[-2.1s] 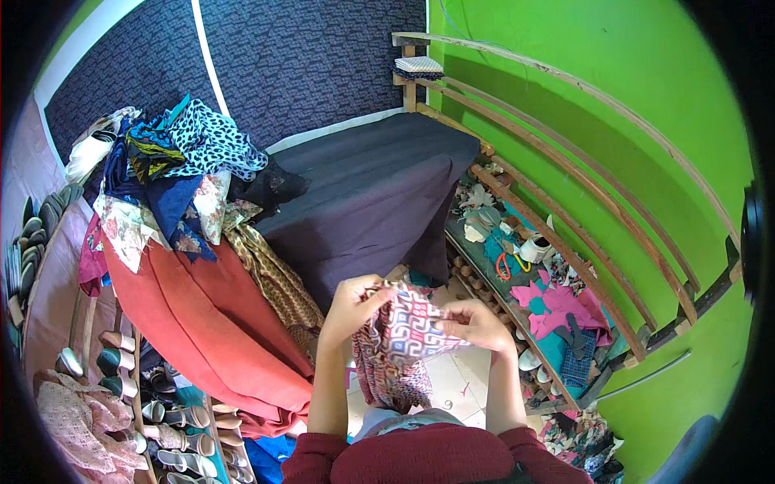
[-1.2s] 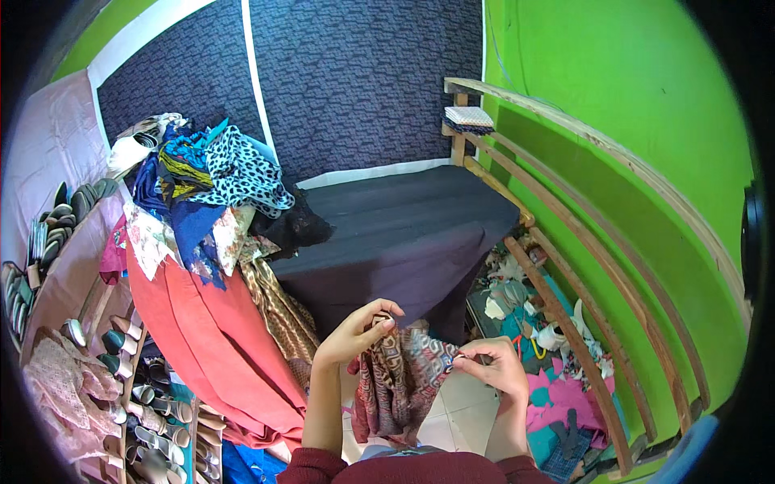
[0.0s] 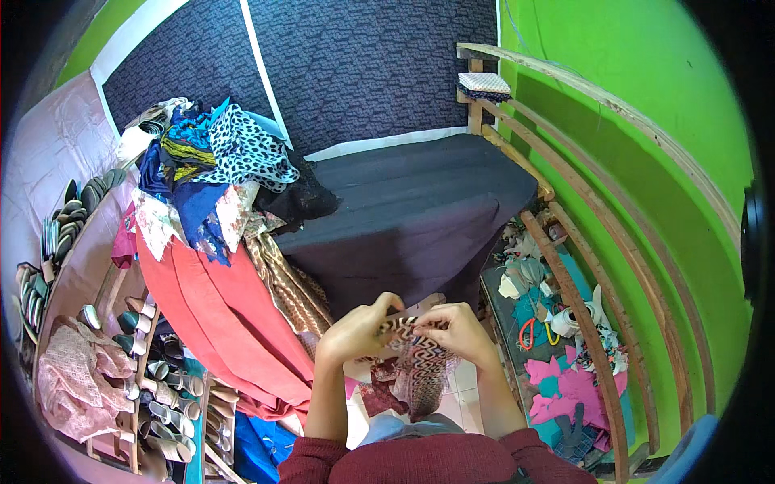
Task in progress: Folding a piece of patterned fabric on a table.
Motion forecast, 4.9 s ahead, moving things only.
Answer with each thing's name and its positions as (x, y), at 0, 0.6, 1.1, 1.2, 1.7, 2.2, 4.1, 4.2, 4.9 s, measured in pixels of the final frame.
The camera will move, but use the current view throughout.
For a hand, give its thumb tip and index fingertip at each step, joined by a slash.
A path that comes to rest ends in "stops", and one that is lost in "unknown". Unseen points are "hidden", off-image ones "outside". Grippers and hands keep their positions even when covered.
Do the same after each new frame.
red, blue and cream geometric patterned fabric: (419, 361) (403, 353) (394, 363) (394, 364) (384, 347) (337, 303) (379, 276) (377, 281) (376, 274)
left hand: (397, 339)/(401, 307) (389, 292)/(397, 300) (399, 348)/(405, 315) (398, 345)/(403, 316) (351, 301)/(377, 295) (227, 204)/(230, 176) (252, 239)/(252, 229) (244, 233)/(247, 225) (277, 215)/(281, 210)
right hand: (419, 332)/(416, 325) (408, 334)/(401, 325) (388, 314)/(406, 293) (385, 315)/(403, 294) (399, 316)/(400, 315) (419, 343)/(416, 331) (563, 211)/(558, 202) (558, 208)/(557, 201) (517, 213)/(515, 208)

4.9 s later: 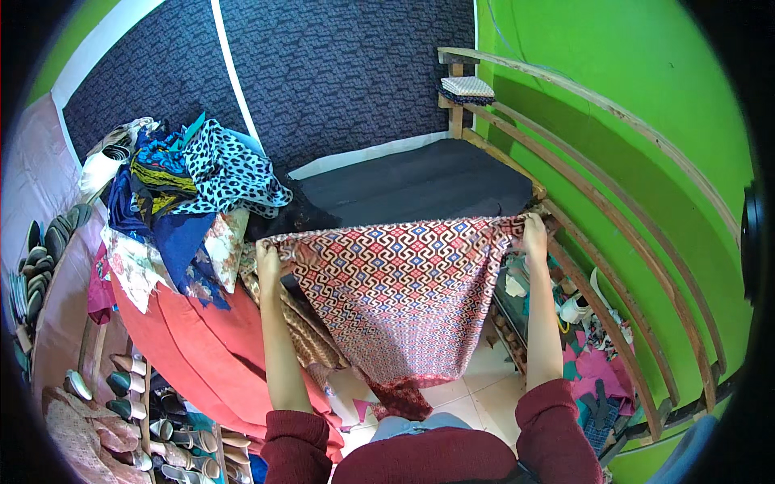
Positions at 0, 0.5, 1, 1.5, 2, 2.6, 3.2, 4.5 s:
red, blue and cream geometric patterned fabric: (400, 296) (390, 222) (396, 201) (391, 196) (393, 216) (395, 201) (395, 207) (407, 206)
left hand: (273, 245)/(276, 239) (302, 194)/(292, 188) (335, 167)/(314, 157) (331, 152)/(309, 145) (314, 175)/(301, 181) (334, 240)/(321, 235) (344, 268)/(319, 269) (351, 264)/(349, 264)
right hand: (530, 216)/(526, 210) (474, 168)/(497, 147) (438, 146)/(454, 127) (425, 139)/(435, 118) (441, 146)/(443, 138) (448, 152)/(445, 152) (482, 202)/(492, 195) (507, 212)/(506, 214)

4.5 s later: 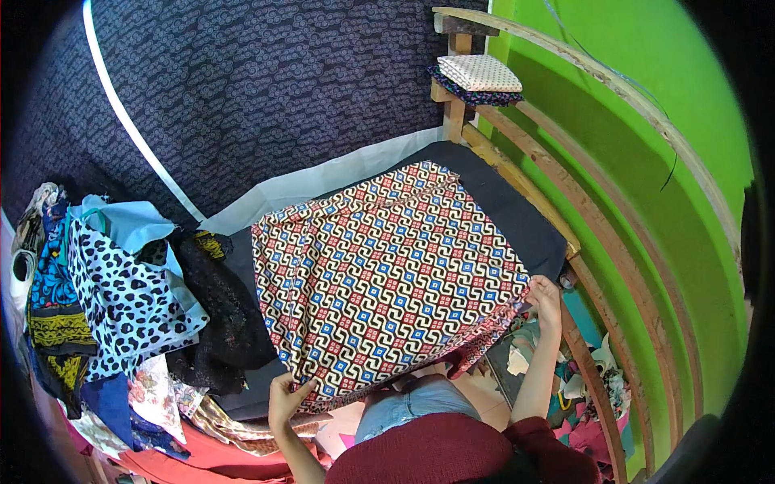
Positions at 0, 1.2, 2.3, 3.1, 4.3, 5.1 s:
red, blue and cream geometric patterned fabric: (387, 284) (394, 277) (389, 292) (387, 284) (391, 326) (401, 471)
left hand: (314, 381)/(312, 378) (346, 372)/(330, 360) (267, 313)/(264, 303) (316, 355)/(308, 332) (222, 347)/(225, 335) (224, 483)/(216, 471)
right hand: (529, 283)/(527, 283) (527, 273)/(524, 276) (528, 175)/(523, 175) (475, 205)/(475, 212) (543, 208)/(532, 212) (603, 392)/(595, 396)

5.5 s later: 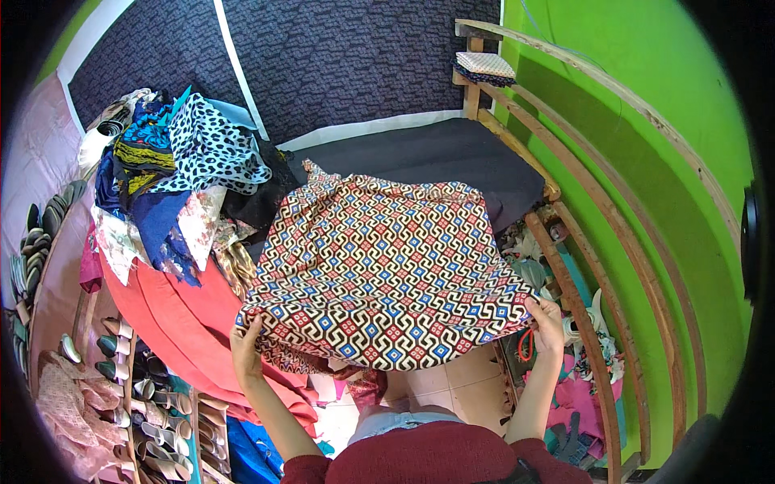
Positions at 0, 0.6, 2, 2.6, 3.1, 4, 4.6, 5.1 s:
red, blue and cream geometric patterned fabric: (381, 276) (416, 333) (416, 386) (404, 359) (391, 339) (400, 197) (390, 165) (379, 144)
left hand: (256, 317)/(256, 308) (235, 358)/(233, 351) (220, 335)/(218, 330) (232, 326)/(220, 319) (248, 282)/(249, 281) (283, 157)/(281, 160) (292, 116)/(289, 112) (296, 94)/(292, 96)
right hand: (529, 298)/(521, 299) (572, 319)/(565, 312) (596, 288)/(588, 285) (583, 283)/(581, 274) (571, 263)/(573, 253) (507, 141)/(509, 135) (457, 101)/(454, 92) (442, 81)/(443, 77)

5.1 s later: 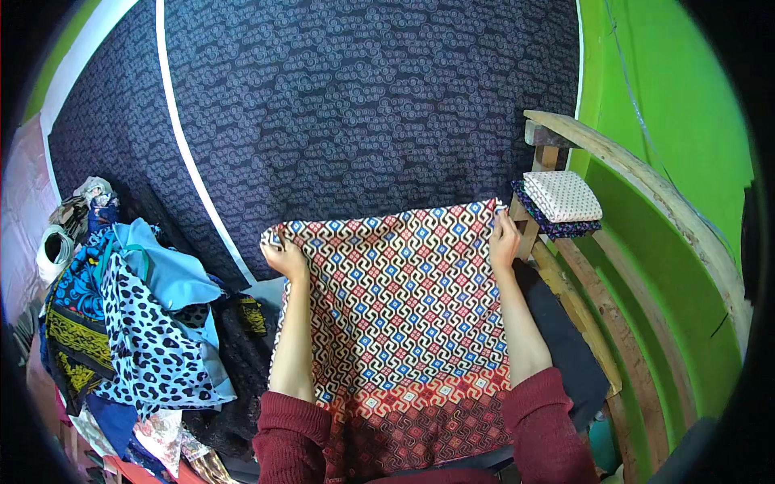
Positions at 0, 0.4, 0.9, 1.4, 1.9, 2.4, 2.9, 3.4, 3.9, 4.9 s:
red, blue and cream geometric patterned fabric: (402, 329) (412, 368) (413, 395) (412, 399) (417, 403) (413, 403) (408, 403) (409, 402) (438, 400) (437, 412)
left hand: (284, 228)/(279, 229) (277, 312)/(278, 309) (287, 439)/(281, 433) (278, 450)/(273, 443) (327, 470)/(311, 437) (349, 468)/(358, 454) (416, 466)/(421, 433) (401, 454)/(414, 430) (400, 455)/(412, 434) (327, 461)/(311, 455)
right hand: (504, 218)/(505, 210) (532, 288)/(536, 275) (545, 386)/(541, 377) (547, 410)/(540, 400) (545, 427)/(532, 416) (539, 433)/(531, 420) (521, 396)/(530, 387) (518, 389)/(524, 378) (561, 364)/(554, 350) (438, 382)/(424, 363)

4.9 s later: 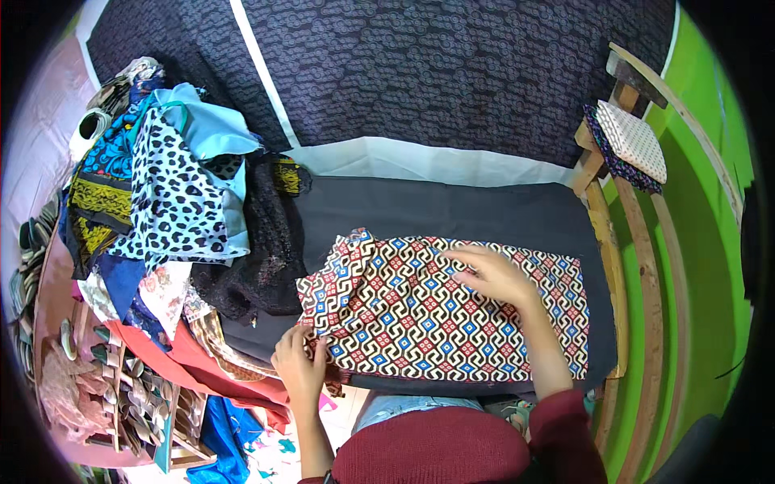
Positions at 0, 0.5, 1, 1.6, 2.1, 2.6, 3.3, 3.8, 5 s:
red, blue and cream geometric patterned fabric: (448, 315) (421, 308) (428, 304) (444, 304) (438, 304) (429, 301) (428, 303) (446, 306) (450, 263)
left hand: (322, 340)/(307, 331) (342, 359)/(302, 336) (336, 323)/(314, 303) (358, 215)/(350, 222) (359, 250)/(348, 227) (371, 323)/(344, 285) (370, 297)/(356, 274) (397, 259)/(395, 246) (349, 202)/(354, 182)
right hand: (459, 280)/(450, 255) (345, 229)/(352, 228) (373, 229)/(380, 223) (392, 240)/(404, 242) (394, 226)/(401, 221) (375, 262)/(371, 233) (406, 272)/(405, 245) (522, 276)/(525, 262) (559, 232)/(565, 221)

